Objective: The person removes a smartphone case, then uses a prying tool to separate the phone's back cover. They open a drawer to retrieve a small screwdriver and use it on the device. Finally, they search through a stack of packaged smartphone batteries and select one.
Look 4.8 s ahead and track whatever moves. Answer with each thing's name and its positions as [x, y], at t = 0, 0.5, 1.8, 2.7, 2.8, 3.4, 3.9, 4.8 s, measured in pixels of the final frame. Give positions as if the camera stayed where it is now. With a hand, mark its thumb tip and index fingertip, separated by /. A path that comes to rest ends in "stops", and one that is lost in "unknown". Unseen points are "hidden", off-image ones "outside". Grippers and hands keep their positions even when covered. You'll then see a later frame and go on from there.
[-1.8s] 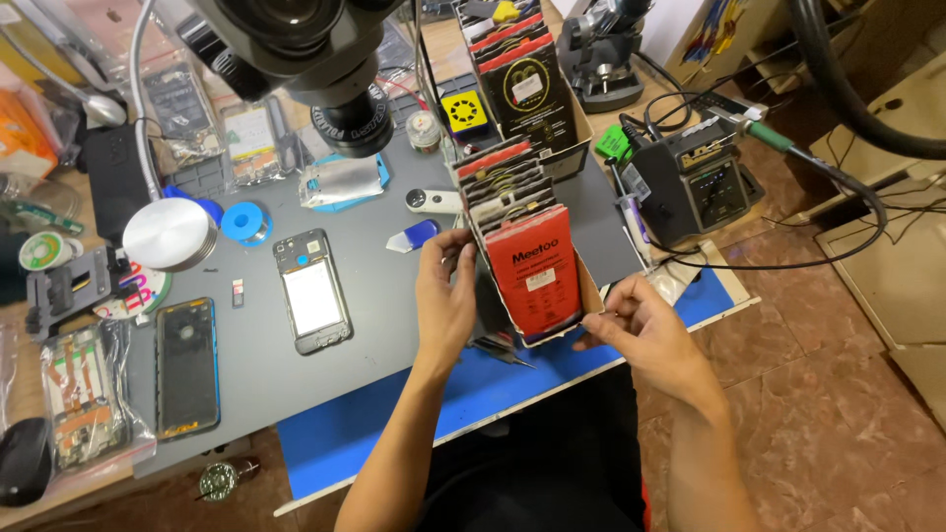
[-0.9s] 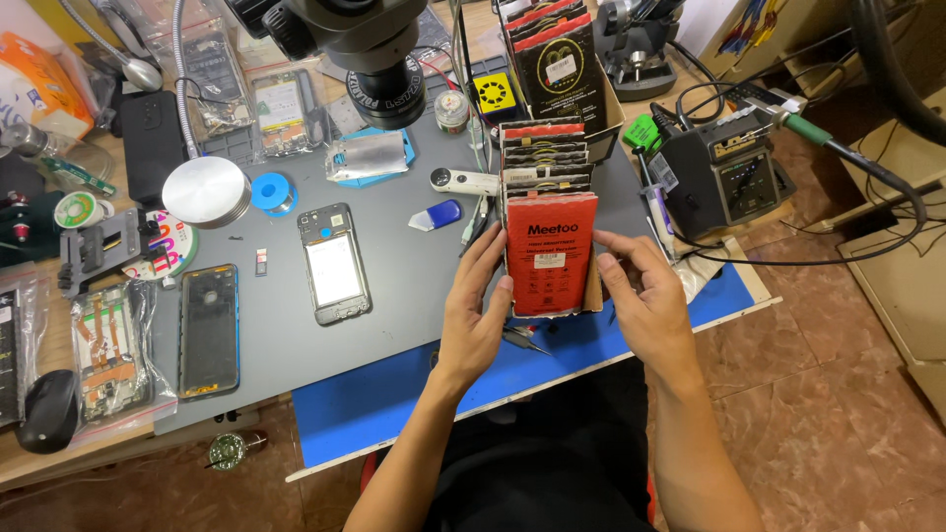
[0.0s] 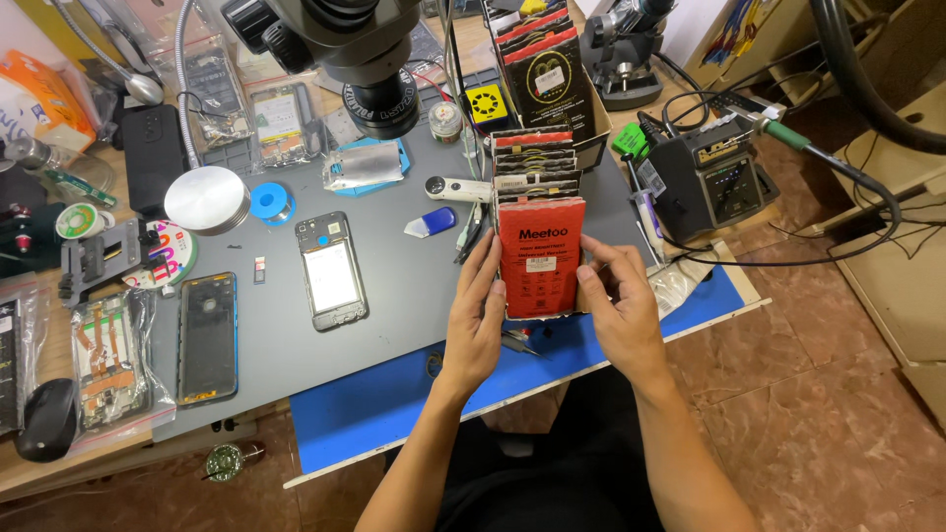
cardboard box of packets with red front packet: [538, 236] [538, 259] [568, 285] [562, 240] [561, 240] [558, 226] [555, 209] [559, 214]
red Meetoo packet: [540, 259] [540, 258] [547, 287] [559, 307] stops
left hand: [498, 284]/[499, 238] [500, 282]/[499, 238] [490, 290]/[518, 272] [502, 304]/[522, 309] [502, 303]/[520, 309] [493, 309]/[528, 295] [494, 303]/[529, 297] [475, 302]/[521, 281]
right hand: [586, 267]/[585, 236] [585, 266]/[583, 235] [622, 265]/[580, 273] [586, 257]/[584, 229] [586, 256]/[583, 228] [596, 247]/[581, 249] [586, 253]/[582, 225] [617, 244]/[591, 238]

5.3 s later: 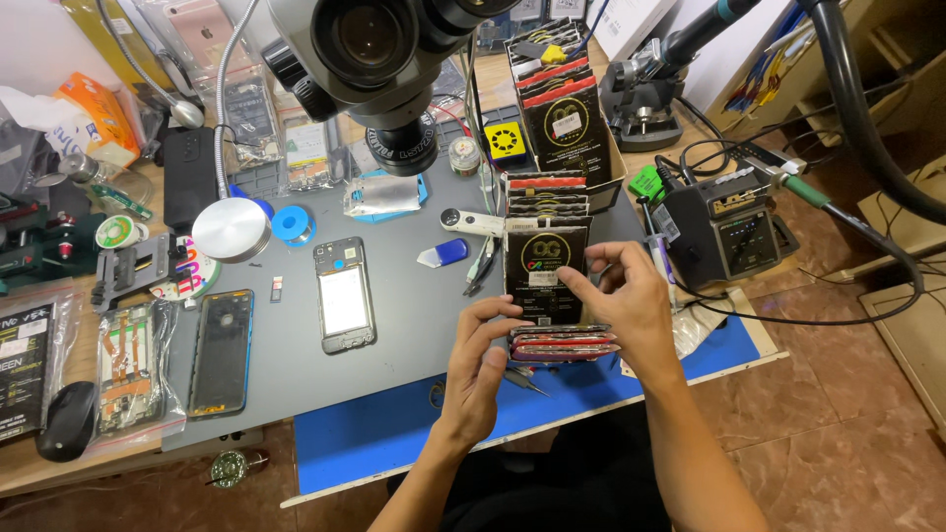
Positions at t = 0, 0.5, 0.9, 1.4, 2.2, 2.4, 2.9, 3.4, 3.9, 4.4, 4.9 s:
cardboard box of packets with red front packet: [550, 270] [555, 301] stops
black OG packet with central sticker: [545, 270] [562, 244] [561, 254] [557, 315] hidden hidden hidden hidden hidden hidden hidden
left hand: [498, 349]/[528, 329] [483, 326]/[529, 327] [508, 286]/[490, 256] [508, 242]/[500, 234] [506, 294]/[526, 300] [505, 303]/[527, 304] [502, 307]/[524, 305] [466, 286]/[512, 281] [512, 289]/[512, 277] [513, 291]/[486, 234] [494, 276]/[526, 289]
right hand: [564, 271]/[587, 258] [599, 210]/[603, 201] [590, 228]/[588, 216] [607, 299]/[581, 313] [600, 246]/[605, 237] [567, 242]/[586, 231] [570, 231]/[583, 229] [592, 271]/[578, 276] [585, 234]/[589, 217] [588, 227]/[587, 213] [598, 222]/[593, 219]

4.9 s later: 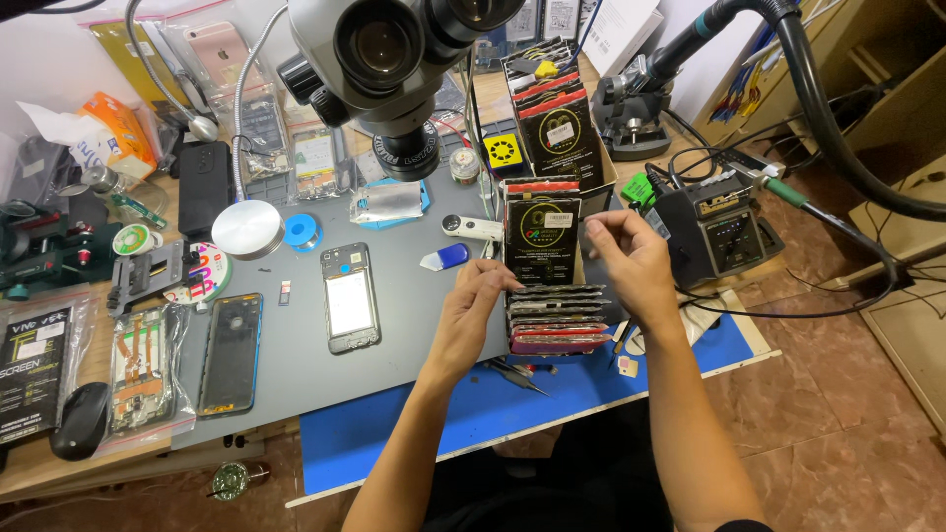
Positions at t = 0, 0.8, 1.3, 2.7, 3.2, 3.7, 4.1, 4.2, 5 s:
left hand: [495, 275]/[526, 288] [514, 281]/[494, 237] [516, 280]/[494, 233] [485, 268]/[522, 281] [517, 270]/[495, 221] [502, 284]/[520, 271] [498, 274]/[520, 283] [500, 276]/[520, 284] [503, 278]/[526, 262]
right hand: [593, 225]/[588, 222] [584, 233]/[582, 217] [587, 233]/[581, 217] [592, 228]/[583, 221] [590, 225]/[580, 215] [595, 220]/[585, 212] [581, 223]/[579, 202] [581, 224]/[579, 202] [602, 214]/[569, 256]

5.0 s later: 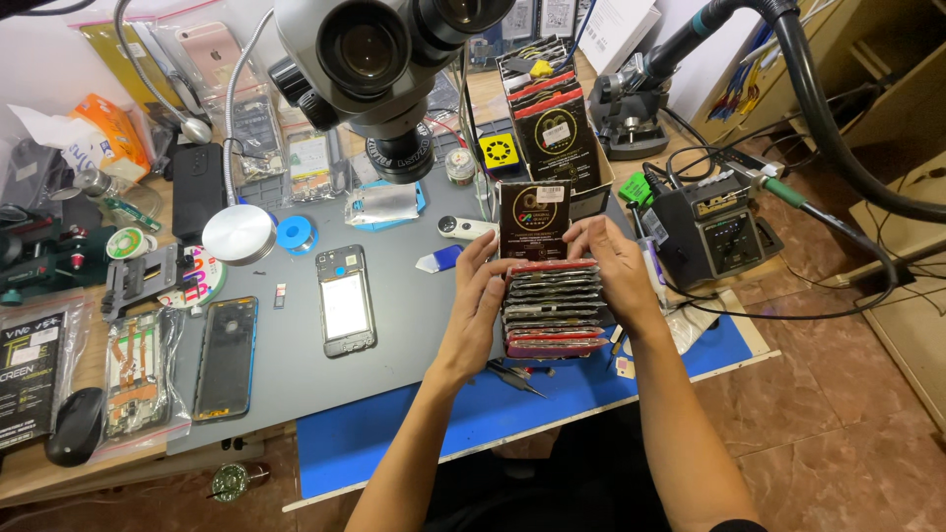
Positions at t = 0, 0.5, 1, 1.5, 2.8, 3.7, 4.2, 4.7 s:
cardboard box of packets with red front packet: [547, 281] [547, 281] [547, 281] [547, 281] [619, 287] [607, 241] [596, 261] [590, 244]
black OG packet with corner sticker: [535, 225] [535, 225] [536, 224] [537, 227] [591, 218] [447, 345] [423, 324] [425, 323]
red Meetoo packet: [553, 353] [553, 353] [553, 353] [553, 353] [553, 353] [553, 353] [553, 353] [539, 266]
left hand: [498, 281]/[522, 264] [498, 278]/[522, 274] [498, 278]/[522, 275] [498, 283]/[524, 277] [562, 214]/[563, 196] [408, 326]/[404, 307] [391, 296]/[376, 271] [434, 293]/[403, 269]
right hand: [599, 214]/[566, 257] [581, 224]/[582, 198] [575, 220]/[578, 196] [570, 219]/[573, 198] [607, 350]/[613, 344] [628, 324]/[651, 312] [560, 223]/[628, 137] [585, 186]/[619, 142]

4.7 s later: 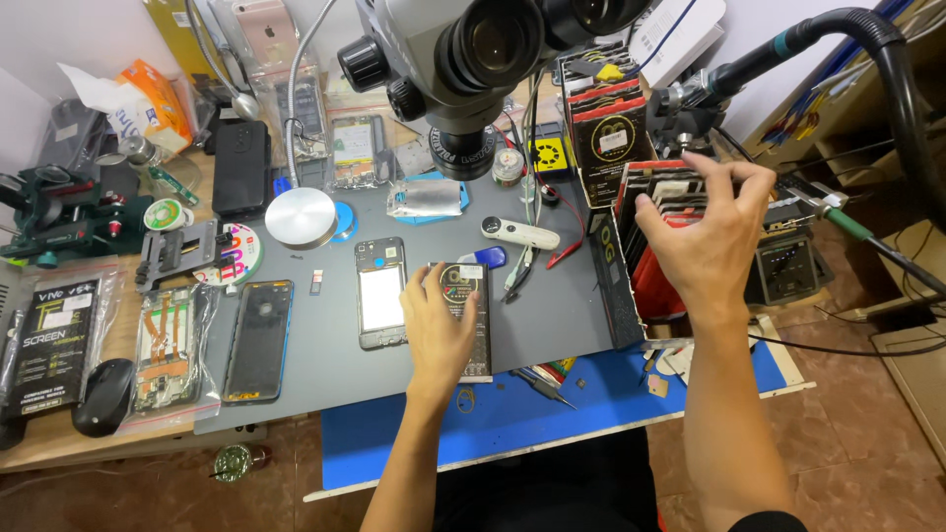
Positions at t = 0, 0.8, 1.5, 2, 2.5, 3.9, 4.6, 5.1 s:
cardboard box of packets with red front packet: [653, 259] [662, 265] [669, 246] [677, 244] [664, 249] [685, 283] [680, 266] [680, 266]
cardboard box of packets with black front packet: [606, 126] [606, 126] [606, 126] [606, 126] [606, 126] [602, 90] [607, 79] [580, 41]
black OG packet with corner sticker: [467, 322] [487, 293] stops
red Meetoo packet: [656, 281] [671, 273] [673, 228] [687, 230] [702, 239] stops
left hand: [472, 292]/[442, 265] [657, 349]/[640, 326] [687, 330]/[658, 293] [646, 253]/[630, 218] [591, 228]/[589, 191] [577, 144]/[592, 136] [586, 126]/[595, 107] [568, 132]/[576, 136]
right hand: [645, 198]/[688, 157] [685, 304]/[676, 190] [675, 260]/[665, 143] [674, 232]/[700, 215] [702, 265]/[734, 238] [737, 321]/[728, 316] [645, 156]/[639, 150] [600, 198]/[599, 154]

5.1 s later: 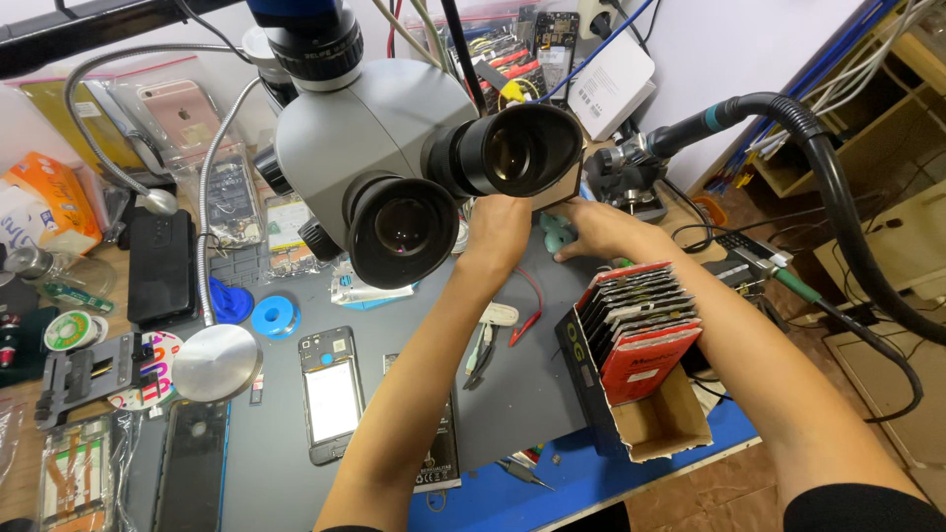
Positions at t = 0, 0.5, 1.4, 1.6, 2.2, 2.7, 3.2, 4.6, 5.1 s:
cardboard box of packets with red front packet: [639, 358] [639, 358] [639, 358] [639, 358] [639, 358] [639, 358] [624, 301] [596, 318] [596, 318]
cardboard box of packets with black front packet: [517, 111] [535, 115] [540, 118] [563, 154] [571, 185] stops
small teal round tool with green-labelled spool: [554, 233] [565, 236] [617, 219] [651, 195] [732, 218] [660, 409] [642, 341] [364, 451] [493, 524]
left hand: [515, 196]/[524, 201] [526, 195]/[538, 192] [528, 188]/[548, 168] [549, 215]/[561, 205] [544, 261]/[582, 233] [547, 255]/[583, 236] [550, 254]/[573, 219] [344, 459]/[356, 427] [351, 452]/[363, 433]
right hand: [554, 261]/[549, 213] [561, 251]/[554, 228] [613, 222]/[612, 208] [641, 197]/[644, 181] [716, 206]/[718, 184] [667, 414]/[679, 417] [644, 344]/[655, 342] [352, 468]/[349, 423] outside/[484, 513]

